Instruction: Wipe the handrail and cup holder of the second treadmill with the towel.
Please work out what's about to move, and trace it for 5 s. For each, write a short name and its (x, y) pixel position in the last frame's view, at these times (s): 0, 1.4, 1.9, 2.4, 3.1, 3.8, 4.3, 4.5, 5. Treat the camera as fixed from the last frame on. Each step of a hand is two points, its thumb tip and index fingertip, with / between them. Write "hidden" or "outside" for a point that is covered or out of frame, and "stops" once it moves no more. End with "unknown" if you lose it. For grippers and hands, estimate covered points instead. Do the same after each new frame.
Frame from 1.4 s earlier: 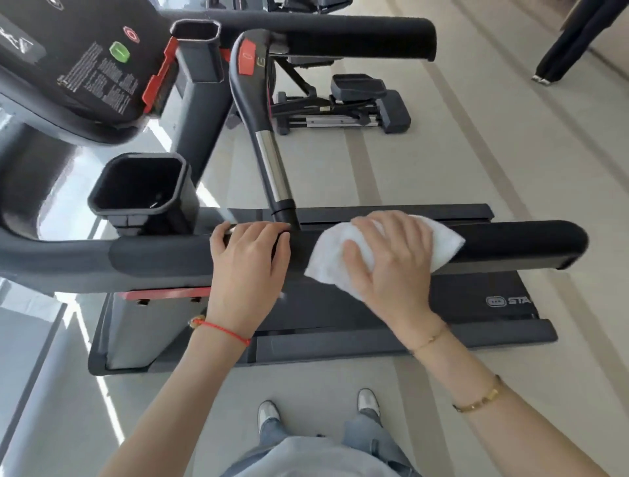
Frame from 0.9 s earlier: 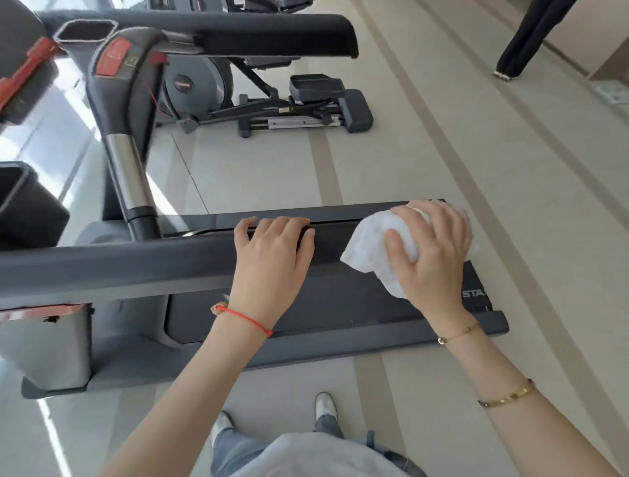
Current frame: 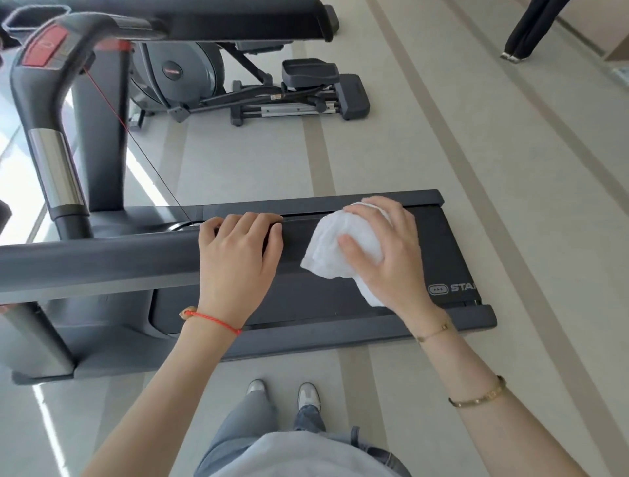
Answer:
white towel: (349, 250) (235, 249) (27, 265) outside outside outside outside outside outside
left hand: (268, 221)/(272, 224) (138, 240)/(151, 230) outside outside outside outside outside outside outside
right hand: (345, 233)/(346, 213) (204, 248)/(224, 222) outside/(23, 236) outside outside outside outside outside outside

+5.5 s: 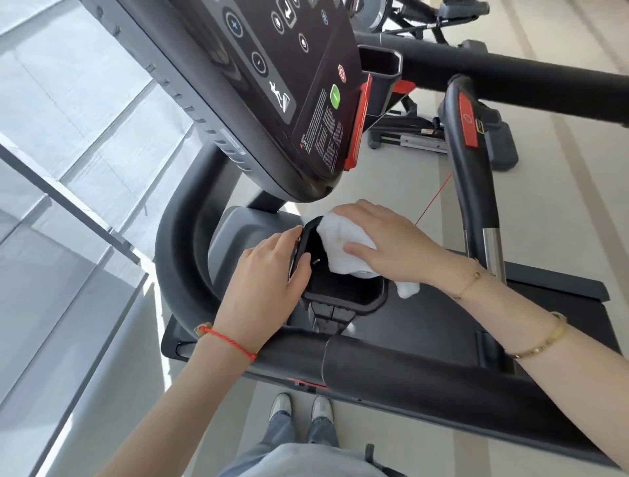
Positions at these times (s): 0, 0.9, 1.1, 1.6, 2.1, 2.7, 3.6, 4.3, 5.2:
white towel: (354, 247) (372, 266) (375, 279) (333, 245) (392, 282) (351, 322) (352, 313) (357, 316) (335, 244)
left hand: (306, 254)/(300, 228) (311, 249)/(313, 212) (310, 251)/(308, 221) (308, 258)/(309, 233) (308, 257)/(305, 231) (292, 251)/(303, 234) (310, 268)/(309, 229) (306, 265)/(306, 230) (304, 264)/(303, 236)
right hand: (343, 238)/(328, 205) (369, 256)/(387, 227) (367, 267)/(386, 238) (326, 241)/(309, 212) (397, 274)/(393, 244) (345, 330)/(350, 303) (350, 318)/(349, 285) (355, 324)/(354, 287) (328, 240)/(324, 204)

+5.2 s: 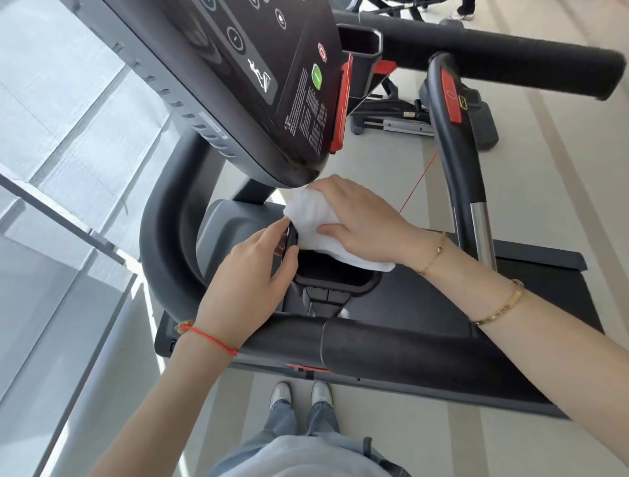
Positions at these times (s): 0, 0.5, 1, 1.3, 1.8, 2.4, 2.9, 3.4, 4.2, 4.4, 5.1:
white towel: (324, 226) (318, 226) (326, 229) (360, 252) (363, 254) (357, 233) (360, 257) (370, 238) (322, 288) (292, 258) (312, 296)
left hand: (295, 247)/(292, 219) (295, 247)/(291, 218) (294, 247)/(293, 214) (295, 248)/(292, 213) (295, 248)/(292, 213) (294, 248)/(291, 212) (295, 248)/(292, 214) (289, 246)/(292, 217) (260, 253)/(270, 231) (246, 254)/(256, 230) (267, 249)/(277, 227)
right hand: (317, 223)/(311, 186) (314, 221)/(305, 189) (329, 222)/(319, 188) (355, 252)/(375, 207) (357, 248)/(378, 218) (352, 230)/(359, 208) (355, 254)/(377, 228) (370, 231)/(373, 203) (301, 300)/(328, 294) (271, 250)/(300, 269) (304, 304)/(315, 282)

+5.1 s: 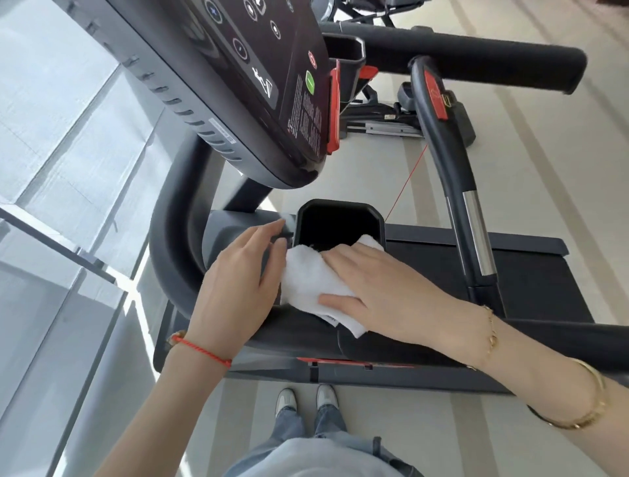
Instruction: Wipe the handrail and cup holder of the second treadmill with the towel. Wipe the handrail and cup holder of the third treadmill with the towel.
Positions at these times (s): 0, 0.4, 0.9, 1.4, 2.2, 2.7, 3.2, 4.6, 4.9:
white towel: (324, 285) (368, 217) (345, 222) (366, 246) (338, 277) (340, 272) (368, 271) outside hidden
left hand: (279, 243)/(285, 223) (307, 243)/(297, 212) (306, 243)/(293, 215) (306, 244)/(297, 215) (283, 229)/(301, 231) (292, 237)/(298, 220) (300, 243)/(297, 218) outside outside
right hand: (318, 292)/(324, 273) (361, 222)/(357, 182) (339, 219)/(332, 188) (359, 250)/(380, 203) (310, 283)/(310, 255) (311, 287)/(327, 273) (377, 274)/(350, 255) outside unknown

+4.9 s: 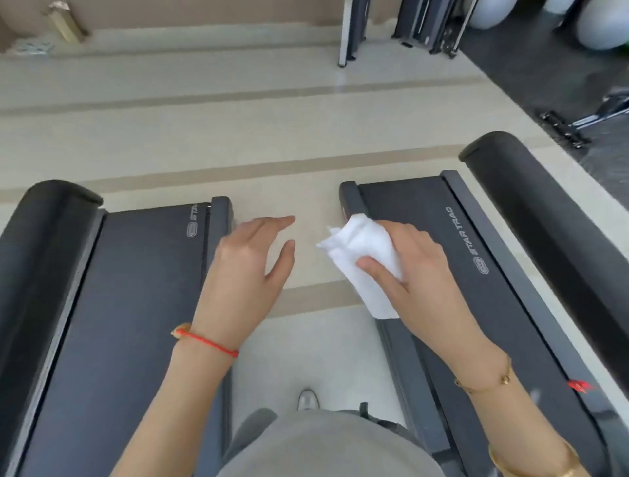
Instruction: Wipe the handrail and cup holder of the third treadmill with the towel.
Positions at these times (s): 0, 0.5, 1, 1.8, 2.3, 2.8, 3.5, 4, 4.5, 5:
white towel: (366, 260) (524, 165) (519, 172) (545, 191) (539, 186) (546, 197) outside (562, 217) (520, 169) (531, 180)
left hand: (285, 246)/(289, 224) (431, 157)/(441, 146) (492, 123)/(509, 118) (493, 129)/(508, 133) (494, 127)/(509, 133) (517, 152)/(528, 158) (591, 230)/(597, 239) (520, 156)/(528, 158) (488, 135)/(505, 136) (490, 134)/(508, 135)
right hand: (364, 256)/(366, 231) (518, 149)/(541, 142) (536, 142)/(536, 168) (570, 173)/(571, 171) (572, 159)/(551, 188) (579, 181)/(566, 196) outside (594, 192)/(573, 217) (537, 151)/(545, 165) (549, 162)/(554, 177)

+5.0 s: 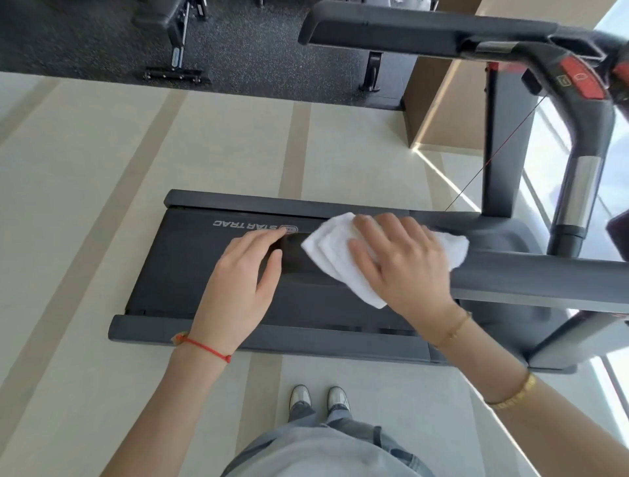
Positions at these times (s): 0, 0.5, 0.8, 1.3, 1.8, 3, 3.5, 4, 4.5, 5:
white towel: (369, 256) (376, 256) (488, 267) outside outside outside outside outside outside outside
left hand: (275, 252)/(285, 230) (308, 248)/(315, 232) (389, 251)/(392, 243) (583, 267)/(575, 263) (607, 265)/(600, 268) (612, 268)/(598, 265) outside outside outside outside
right hand: (364, 231)/(371, 229) (377, 230)/(381, 227) (495, 240)/(488, 244) outside outside outside outside outside outside outside

